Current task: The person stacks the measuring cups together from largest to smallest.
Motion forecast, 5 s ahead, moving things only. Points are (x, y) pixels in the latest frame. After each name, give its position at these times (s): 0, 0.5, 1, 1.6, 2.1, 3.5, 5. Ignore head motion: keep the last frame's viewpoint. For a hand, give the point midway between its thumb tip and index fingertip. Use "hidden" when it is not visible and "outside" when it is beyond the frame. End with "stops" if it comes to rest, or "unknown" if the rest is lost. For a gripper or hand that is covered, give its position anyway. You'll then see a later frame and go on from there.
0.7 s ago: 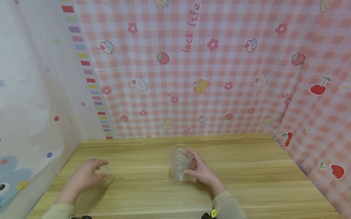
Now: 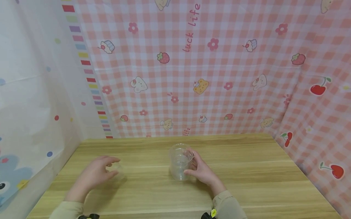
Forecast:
small clear plastic measuring cup: (117, 170) (125, 169) (134, 165) (142, 161) (148, 157) (164, 153) (178, 152)
left hand: (121, 164) (129, 162) (137, 159) (144, 155) (149, 152) (167, 147) (181, 146)

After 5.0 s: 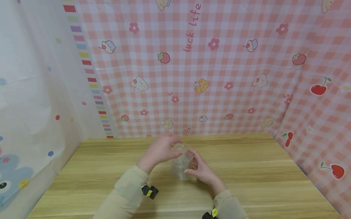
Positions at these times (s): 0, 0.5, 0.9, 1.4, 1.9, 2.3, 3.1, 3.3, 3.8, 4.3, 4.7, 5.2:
small clear plastic measuring cup: (179, 151) (180, 154) (181, 155) (182, 157) (182, 159) (183, 160) (183, 161) (183, 161) (183, 162) stops
left hand: (182, 146) (183, 149) (183, 150) (184, 152) (184, 153) (184, 154) (184, 155) stops

